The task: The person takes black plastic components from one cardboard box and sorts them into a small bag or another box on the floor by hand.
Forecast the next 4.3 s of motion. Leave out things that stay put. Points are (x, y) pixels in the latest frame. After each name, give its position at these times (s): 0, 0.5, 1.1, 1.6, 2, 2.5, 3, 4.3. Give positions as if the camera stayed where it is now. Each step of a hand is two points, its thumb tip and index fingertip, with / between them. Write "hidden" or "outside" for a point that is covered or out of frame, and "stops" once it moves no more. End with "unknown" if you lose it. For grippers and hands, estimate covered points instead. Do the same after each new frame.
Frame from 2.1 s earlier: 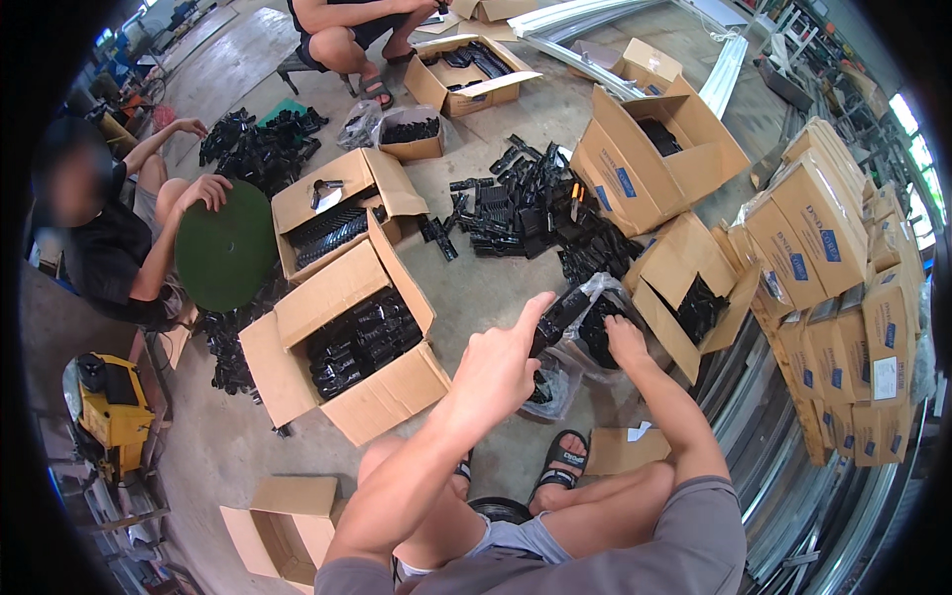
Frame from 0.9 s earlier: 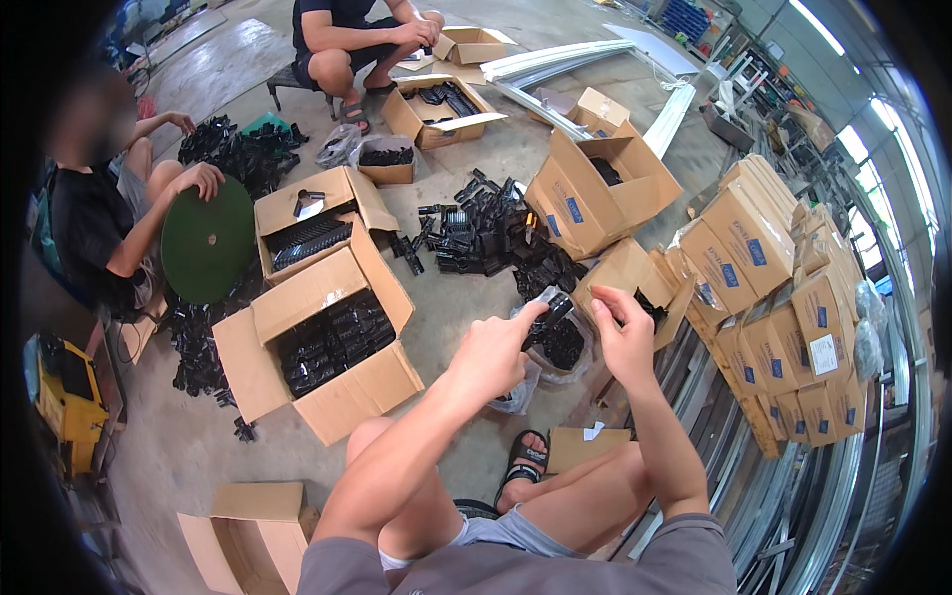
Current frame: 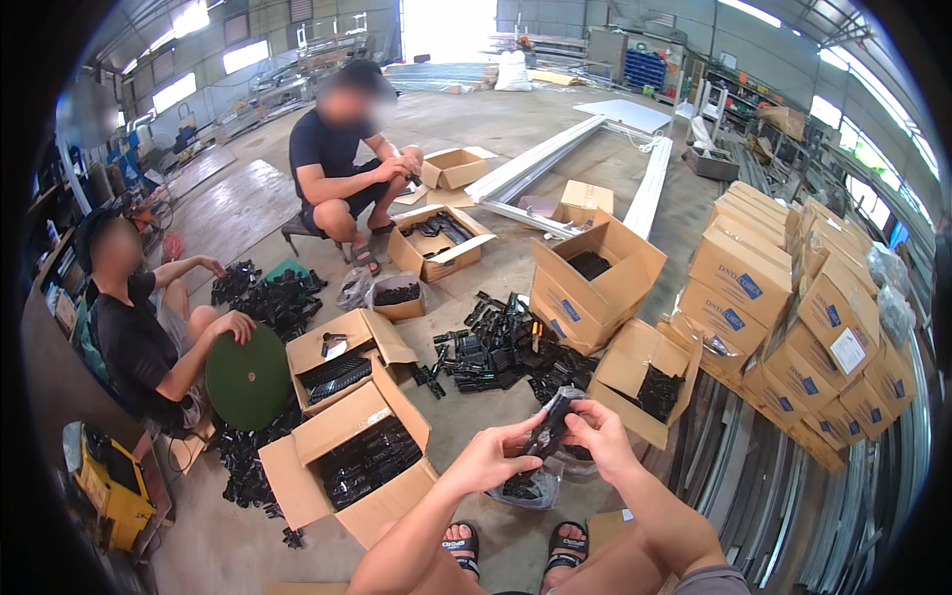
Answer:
black plastic hinged assembly: (549, 425) (550, 437) (554, 440) (523, 405) (508, 378) (508, 383) (516, 386) (544, 414)
left hand: (536, 464)/(545, 411) (538, 471)/(549, 417) (545, 475)/(553, 419) (525, 426)/(510, 382) (522, 410)/(499, 366) (512, 418)/(492, 374) (527, 416)/(507, 370) (546, 450)/(532, 393)
right hand: (571, 415)/(567, 405) (575, 413)/(572, 405) (574, 413)/(568, 408) (565, 425)/(565, 423) (523, 485)/(524, 481) (506, 498)/(509, 493) (519, 484)/(521, 479) (567, 404)/(565, 394)

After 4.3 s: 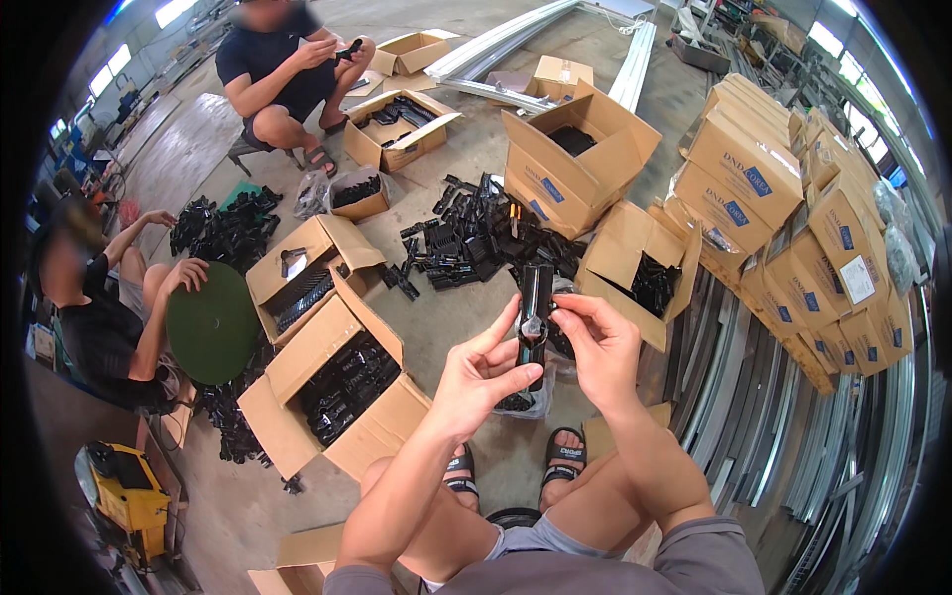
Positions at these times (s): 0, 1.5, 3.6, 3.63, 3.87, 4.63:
black plastic hinged assembly: (533, 324) (545, 324) (543, 344) (544, 347) (544, 340) (515, 337)
left hand: (538, 372)/(515, 297) (540, 380)/(524, 307) (515, 380)/(540, 330) (511, 378)/(541, 336) (500, 353)/(524, 316) (521, 368)/(515, 332)
right hand: (560, 311)/(558, 297) (564, 316)/(568, 316) (566, 314)/(559, 315) (561, 318)/(555, 317) (557, 332)/(551, 330) (528, 344)/(537, 310)

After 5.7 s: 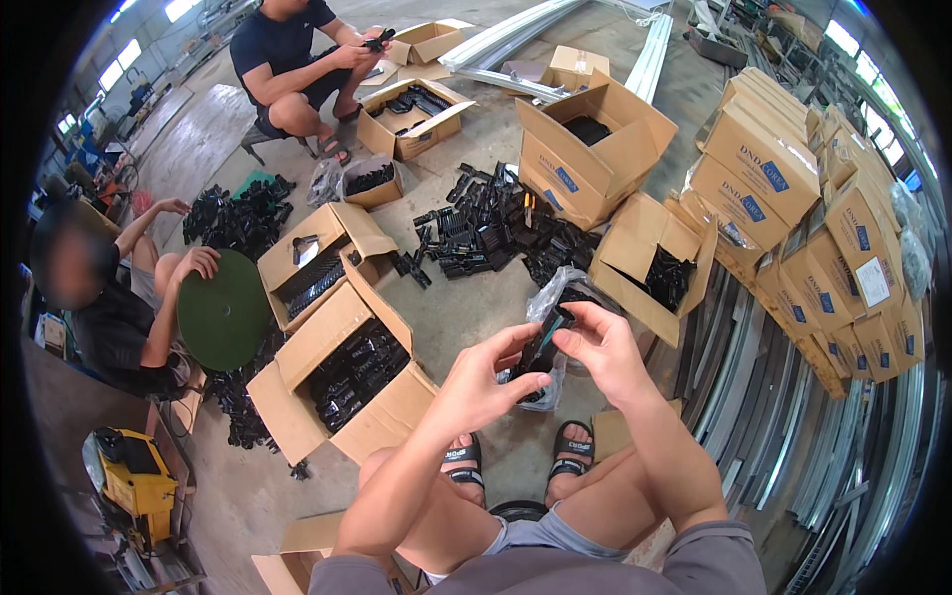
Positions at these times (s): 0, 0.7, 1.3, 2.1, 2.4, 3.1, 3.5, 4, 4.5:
black plastic hinged assembly: (541, 345) (495, 318) (508, 330) (530, 353) (543, 363) (506, 363) (499, 315) (493, 294) (526, 277)
left hand: (542, 377)/(534, 333) (490, 357)/(478, 316) (486, 367)/(479, 336) (514, 384)/(514, 343) (528, 388)/(530, 352) (502, 383)/(507, 338) (495, 352)/(496, 288) (500, 332)/(478, 268) (536, 317)/(517, 246)
right hand: (555, 334)/(553, 312) (546, 362)/(552, 356) (585, 339)/(586, 332) (552, 342)/(553, 334) (555, 361)/(559, 355) (530, 363)/(533, 353) (551, 346)/(553, 342) (519, 388)/(520, 384) (555, 375)/(554, 370)

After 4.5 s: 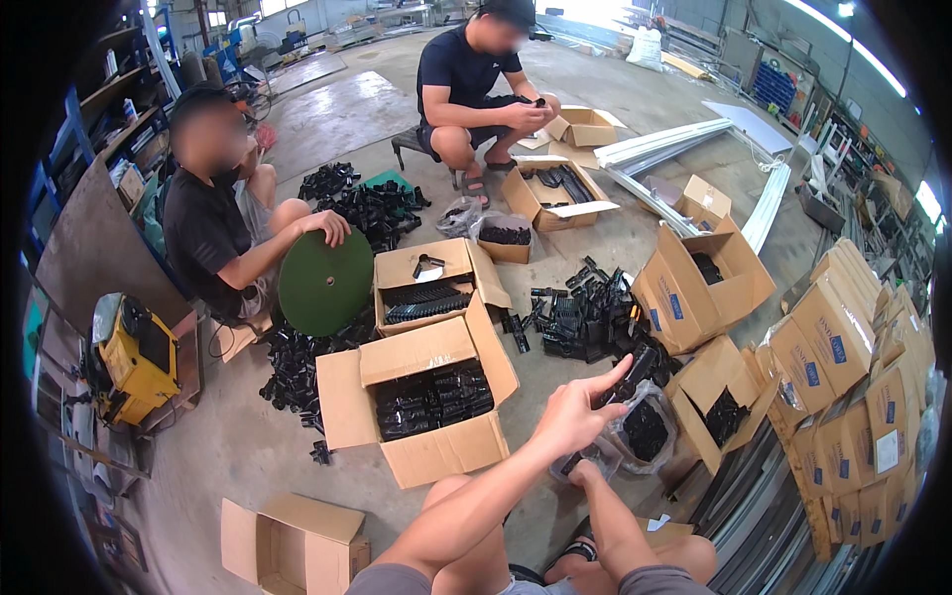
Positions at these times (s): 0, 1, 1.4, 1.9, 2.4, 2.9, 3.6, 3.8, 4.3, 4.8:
black plastic hinged assembly: (625, 379) (615, 403) (623, 421) (626, 423) (626, 424) stops
left hand: (621, 411)/(626, 355) (614, 427)/(606, 371) (619, 449)/(616, 392) (621, 452)/(617, 392) (620, 452)/(617, 394) (619, 451)/(617, 394) (621, 456)/(620, 398) (618, 452)/(616, 395) (618, 453)/(619, 397) (594, 456)/(627, 408)
right hand: (568, 476)/(568, 472) (641, 406)/(642, 394) (640, 418)/(648, 409) (648, 422)/(652, 411) (647, 421)/(653, 413) (646, 421)/(652, 413) (646, 419)/(649, 418) (651, 421)/(652, 415) (644, 417)/(646, 419) (683, 417)/(652, 438)

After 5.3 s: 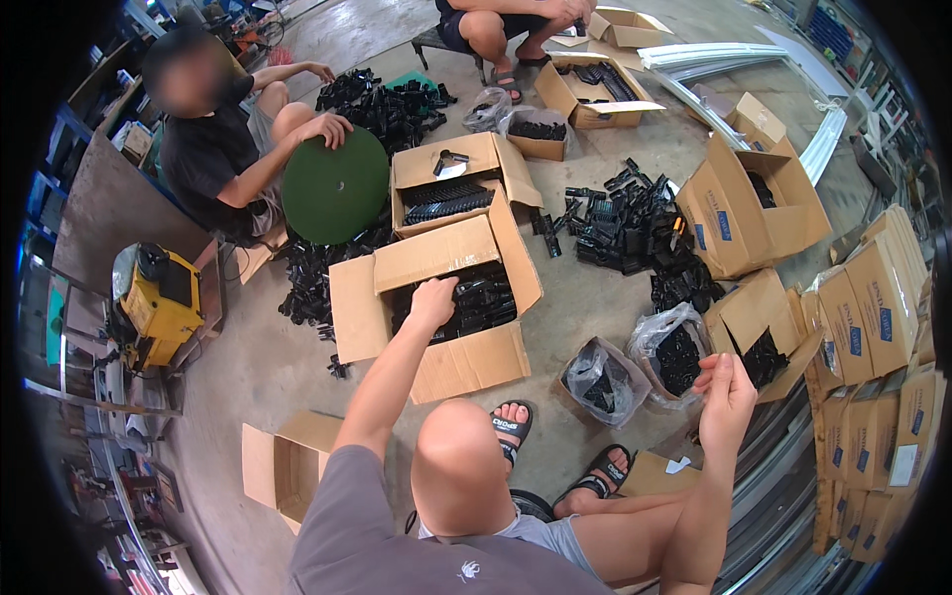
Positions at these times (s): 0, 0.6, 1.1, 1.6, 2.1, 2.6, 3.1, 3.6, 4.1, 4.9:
black plastic channel piece: hidden hidden hidden hidden hidden (637, 288) (612, 308) (605, 309) (614, 285) (654, 323)
black plastic channel piece: hidden hidden hidden hidden hidden hidden (620, 308) (614, 311) (616, 302) (697, 343)
flat black plastic piece: hidden hidden hidden hidden hidden (608, 280) (564, 288) stops
left hand: (450, 305)/(455, 280) (452, 302)/(440, 283) (461, 291)/(453, 288) (457, 319)/(442, 299) (463, 317)/(444, 296) (463, 327)/(445, 306) (456, 344)/(442, 321) (468, 349)/(459, 324) (516, 345)/(505, 304) (671, 341)/(675, 320)
right hand: (727, 353)/(704, 369) (678, 337)/(674, 351) (684, 301)/(691, 303) (671, 312)/(679, 308) (669, 317)/(672, 313) (617, 304)/(623, 304) (599, 320)/(622, 321) (588, 318)/(601, 326) (602, 297)/(610, 297) (693, 358)/(691, 346)

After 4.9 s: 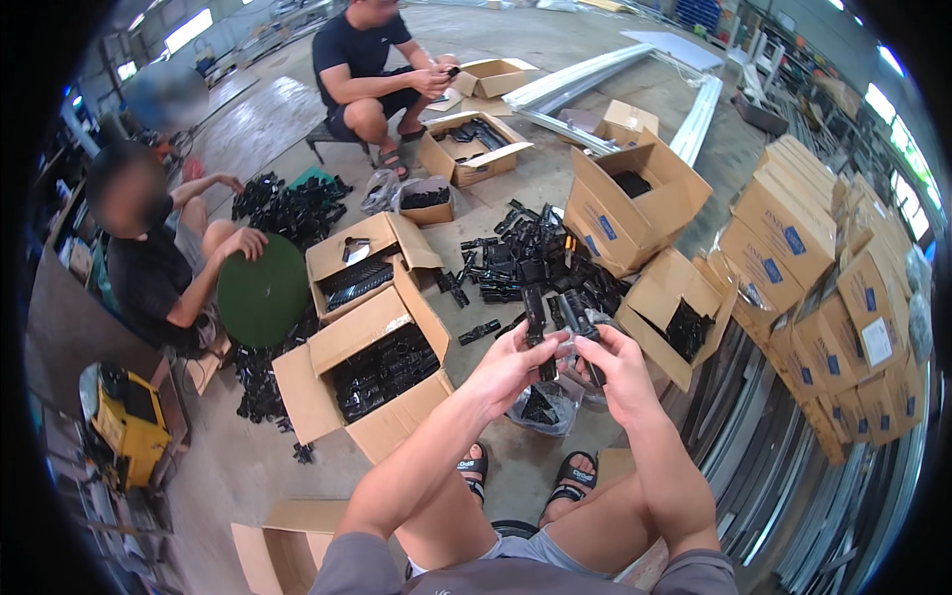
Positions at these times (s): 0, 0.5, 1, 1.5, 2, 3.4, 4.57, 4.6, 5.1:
black plastic channel piece: (537, 327) (570, 332) (577, 350) (579, 364) (577, 367) (586, 374) (543, 354) (542, 352) (533, 368)
black plastic channel piece: (580, 330) (588, 322) (591, 334) (599, 357) (596, 358) (602, 347) (562, 333) (562, 332) (552, 360)
left hand: (554, 336)/(558, 320) (577, 368)/(564, 325) (580, 390)/(576, 342) (586, 395)/(578, 348) (583, 396)/(570, 353) (582, 411)/(587, 355) (537, 385)/(540, 338) (536, 383)/(540, 336) (510, 385)/(528, 356)
right hand: (580, 343)/(577, 335) (592, 328)/(585, 321) (592, 335)/(599, 306) (595, 343)/(598, 327) (607, 336)/(596, 333) (606, 345)/(606, 331) (618, 338)/(616, 338) (618, 344)/(618, 344) (612, 368)/(610, 363)

